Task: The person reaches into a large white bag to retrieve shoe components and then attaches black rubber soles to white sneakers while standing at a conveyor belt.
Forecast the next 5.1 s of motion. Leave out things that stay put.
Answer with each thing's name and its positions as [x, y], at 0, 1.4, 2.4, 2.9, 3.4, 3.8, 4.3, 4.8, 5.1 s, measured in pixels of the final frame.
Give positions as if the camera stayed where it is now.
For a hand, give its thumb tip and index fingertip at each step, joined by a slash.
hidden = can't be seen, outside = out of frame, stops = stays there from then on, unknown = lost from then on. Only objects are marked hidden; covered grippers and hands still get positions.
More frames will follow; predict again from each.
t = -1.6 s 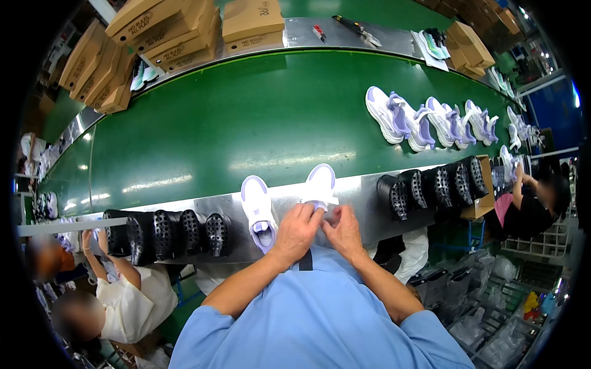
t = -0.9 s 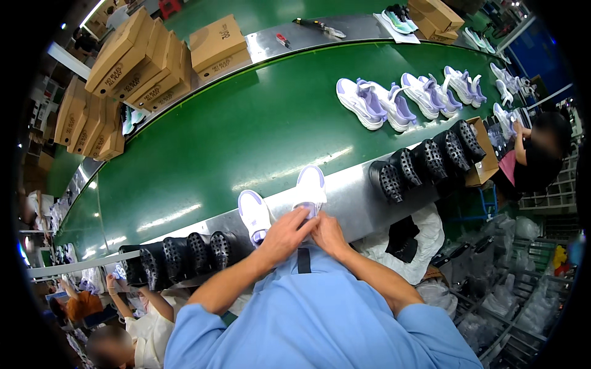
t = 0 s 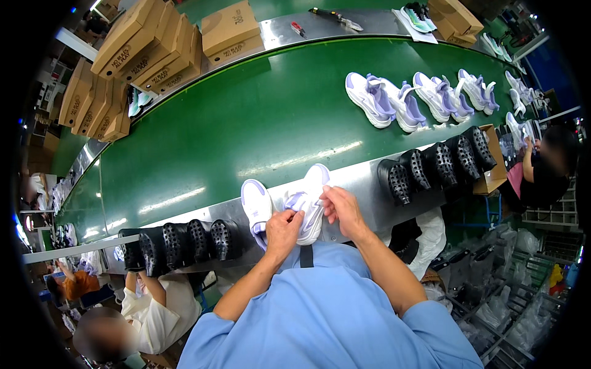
white and lavender sneaker: [257, 210] [257, 210] [258, 207] [224, 165] [196, 174] stops
white and lavender sneaker: [309, 203] [306, 197] [286, 198] [253, 162] [221, 165] stops
white and lavender sneaker: [369, 100] [369, 100] [369, 100] [369, 100] [346, 100] [301, 152] [268, 199] [277, 198] [269, 199]
white and lavender sneaker: [404, 106] [404, 106] [404, 106] [391, 101] [367, 94] [332, 140] [305, 188] [314, 195] [309, 195]
black perforated shoe insert: hidden hidden hidden hidden hidden hidden hidden [447, 168] [427, 167]
left hand: [302, 213]/[297, 217] [304, 219]/[299, 214] [292, 251]/[292, 234] [251, 196]/[245, 185] [255, 213]/[248, 202] [289, 190]/[279, 175] [296, 199]/[287, 183] [305, 202]/[298, 193] [303, 197]/[298, 191]
right hand: [319, 192]/[318, 200] [320, 215]/[327, 211] [299, 219]/[308, 216] [392, 130]/[397, 120] [373, 110]/[375, 106] [333, 154]/[339, 147] [302, 219]/[309, 211] [445, 181]/[464, 180] [424, 191]/[437, 192]

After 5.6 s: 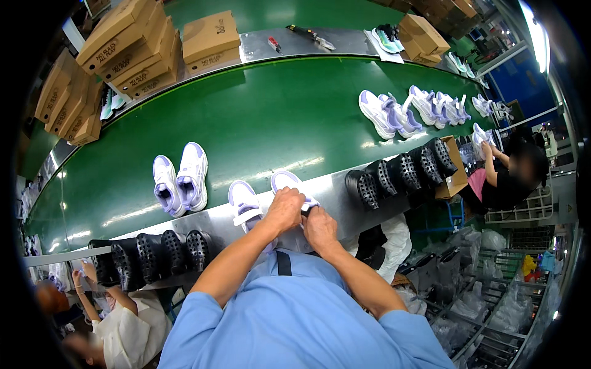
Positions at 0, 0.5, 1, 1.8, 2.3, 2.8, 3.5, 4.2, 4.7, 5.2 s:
white and lavender sneaker: [248, 210] [248, 210] [250, 215] [245, 215] [249, 203] [253, 205] [255, 209] [261, 211] [262, 208] [258, 218]
white and lavender sneaker: [294, 194] [296, 197] [285, 204] [282, 176] stops
black perforated shoe insert: [306, 212] [300, 203] [290, 211] hidden hidden hidden hidden hidden hidden hidden
black perforated shoe insert: hidden hidden hidden [140, 247] [255, 248] [274, 233] [268, 222] hidden hidden hidden
left hand: [294, 209]/[296, 203] [296, 210]/[281, 185] [263, 235]/[250, 231] [165, 275]/[143, 271] [253, 225]/[252, 218] [253, 209]/[248, 195] [259, 218]/[256, 204] [254, 228]/[247, 219] [268, 231]/[268, 227] [260, 247]/[247, 231]
right hand: [302, 219]/[313, 215] [303, 211]/[312, 206] [296, 213]/[303, 208] [252, 240]/[255, 228] [259, 251]/[271, 239] [285, 244]/[299, 237] [268, 227]/[272, 217] [261, 227]/[254, 222] [288, 200]/[283, 209] [272, 217]/[272, 218]

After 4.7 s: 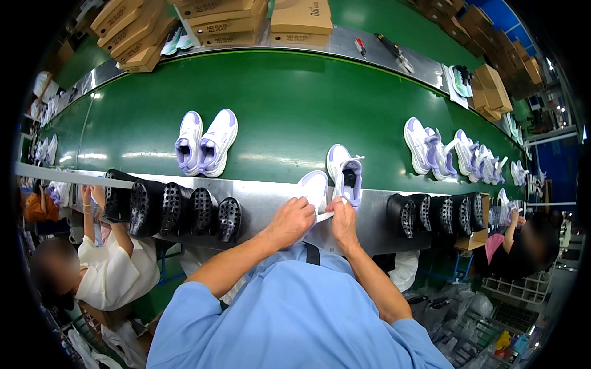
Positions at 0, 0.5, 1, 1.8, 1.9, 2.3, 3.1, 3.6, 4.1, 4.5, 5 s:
white and lavender sneaker: [310, 199] [302, 208] [308, 216] [305, 237] [304, 237] [297, 225] [287, 202] stops
white and lavender sneaker: [345, 175] [345, 175] [345, 175] [345, 175] [345, 175] [345, 175] [345, 175] [345, 175] [336, 181] [329, 209] [335, 205]
left hand: [309, 224]/[309, 220] [292, 236]/[285, 216] [275, 231]/[282, 207] [280, 228]/[300, 212] [280, 229]/[301, 213] [274, 237]/[274, 214] [283, 226]/[280, 218] [290, 225]/[291, 222] [302, 229]/[298, 224] [317, 256]/[314, 251] [315, 212]/[312, 210]
right hand: [339, 202]/[329, 207] [319, 212]/[317, 213] [318, 232]/[319, 230] [305, 232]/[307, 233] [303, 232]/[307, 232] [307, 211]/[311, 211] [297, 226]/[305, 222] [297, 227]/[304, 224] [343, 201]/[350, 195] [338, 229]/[349, 217] [344, 219]/[339, 214]

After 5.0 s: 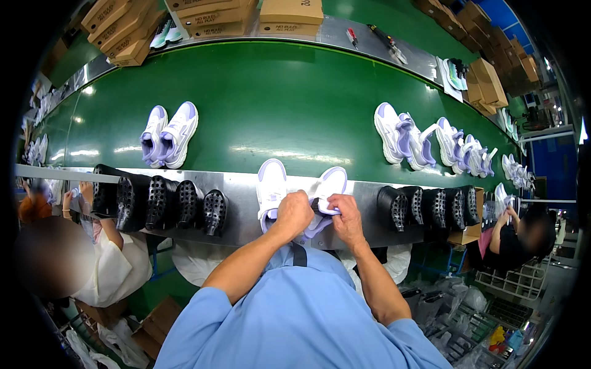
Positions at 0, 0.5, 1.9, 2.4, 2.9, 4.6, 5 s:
white and lavender sneaker: [326, 197] [331, 196] [319, 196] [317, 212] [314, 205] [308, 198] [304, 194]
left hand: [306, 205]/[302, 202] [320, 221]/[325, 209] [317, 216]/[306, 218] [313, 220]/[305, 223] [306, 213]/[302, 221] [277, 243]/[278, 236] [294, 248]/[296, 230]
right hand: [335, 212]/[330, 207] [322, 219]/[330, 220] [311, 221]/[310, 223] [326, 195]/[327, 207] [317, 213]/[317, 220] [315, 220]/[320, 214] [309, 222]/[317, 219]

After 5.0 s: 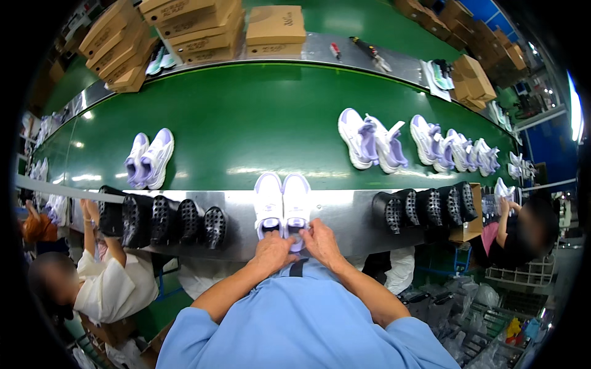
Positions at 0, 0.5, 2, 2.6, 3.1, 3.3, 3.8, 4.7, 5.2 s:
white and lavender sneaker: [269, 205] [226, 148] [183, 157] stops
white and lavender sneaker: [296, 207] [254, 152] [212, 154] stops
white and lavender sneaker: [356, 138] [356, 138] [280, 217] [275, 211] [275, 211] [275, 211] [275, 211] [293, 203] [283, 196]
white and lavender sneaker: [387, 145] [381, 145] [305, 202] [313, 202] [321, 200] [320, 200] [317, 204] [327, 199] [327, 199]
black perforated shoe insert: hidden hidden [433, 210] [334, 233] [324, 212] [325, 209] [321, 216] hidden hidden
black perforated shoe insert: hidden hidden hidden hidden hidden hidden hidden [155, 213] [265, 234]
left hand: [290, 258]/[291, 240] [248, 183]/[241, 172] [304, 202]/[294, 187] [317, 197]/[309, 194] [321, 208]/[328, 189] [320, 219]/[318, 185] [278, 239]/[263, 218] [170, 241]/[148, 234] [266, 202]/[268, 188]
right hand: [303, 232]/[310, 229] [390, 161]/[394, 156] [433, 222]/[450, 224] [344, 239]/[352, 247] [323, 227]/[334, 217] [325, 221]/[336, 215] [324, 216]/[333, 215] [298, 230]/[303, 225] [275, 235]/[268, 229]

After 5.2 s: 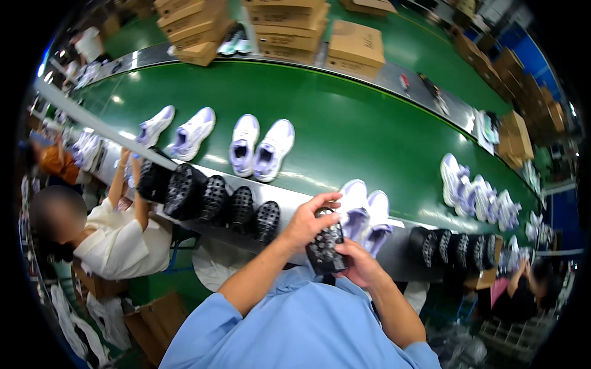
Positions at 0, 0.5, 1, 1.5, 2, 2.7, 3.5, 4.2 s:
white and lavender sneaker: [353, 210] [358, 207] [342, 213] [345, 216] [342, 213] [342, 214] [342, 218] [348, 225]
black perforated shoe insert: [326, 242] [361, 248] [350, 232] [350, 229] [338, 227] hidden hidden hidden
left hand: [337, 212]/[339, 199] [356, 216]/[351, 205] [346, 218]/[349, 216] [347, 231]/[351, 206] [330, 231]/[338, 206] [330, 234]/[327, 219] [323, 241]/[324, 218] [312, 229]/[324, 202]
right hand: [337, 244]/[327, 238] [361, 260]/[375, 262] [343, 242]/[356, 236] [352, 241]/[366, 231] [338, 231]/[350, 232] [337, 227]/[337, 219] [356, 224]/[352, 222] [359, 248]/[361, 247]

